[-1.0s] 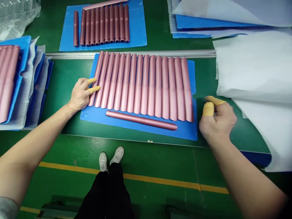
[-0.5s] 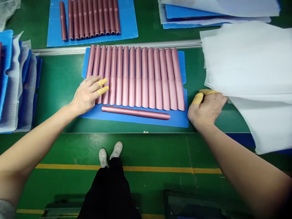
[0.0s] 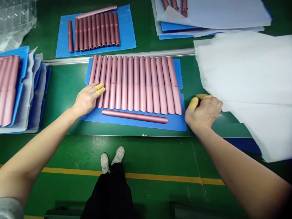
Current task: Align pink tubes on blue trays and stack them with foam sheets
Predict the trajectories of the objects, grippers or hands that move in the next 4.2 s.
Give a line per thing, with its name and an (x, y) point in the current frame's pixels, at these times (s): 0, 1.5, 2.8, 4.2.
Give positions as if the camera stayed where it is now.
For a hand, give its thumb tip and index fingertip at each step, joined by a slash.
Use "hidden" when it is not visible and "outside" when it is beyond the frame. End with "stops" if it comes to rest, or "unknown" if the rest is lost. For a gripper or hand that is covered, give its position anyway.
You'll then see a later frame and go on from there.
blue tray of pink tubes: (135, 91) (135, 91) (133, 92) (126, 123)
left hand: (96, 95)/(104, 90) (137, 104)/(145, 100) (95, 132)/(102, 122) (87, 154)/(86, 148)
right hand: (190, 101)/(193, 99) (191, 102)/(191, 99) (181, 105)/(176, 98) (139, 172)/(145, 164)

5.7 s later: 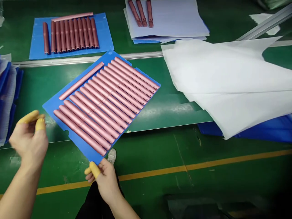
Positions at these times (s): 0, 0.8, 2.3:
blue tray of pink tubes: (103, 103) (102, 101) (91, 101)
left hand: (44, 116)/(39, 108) (67, 141)/(64, 135) (41, 109)/(41, 103)

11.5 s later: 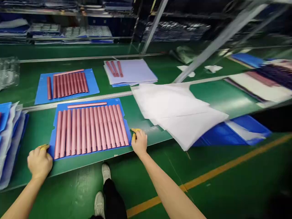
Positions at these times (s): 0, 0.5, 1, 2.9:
blue tray of pink tubes: (90, 129) (89, 122) stops
white foam sheet: (171, 102) (171, 102) (166, 118) outside
left hand: (45, 151)/(50, 148) (40, 151)/(45, 149) (132, 118)/(125, 123) outside
right hand: (135, 133)/(132, 129) (146, 117)/(144, 118) (131, 136)/(126, 135) (12, 113)/(25, 105)

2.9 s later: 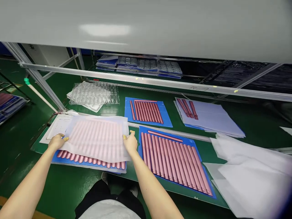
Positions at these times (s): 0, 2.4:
blue tray of pink tubes: (173, 160) (135, 139)
white foam sheet: (96, 139) (75, 135)
left hand: (67, 135)/(63, 136) (99, 119)/(97, 121)

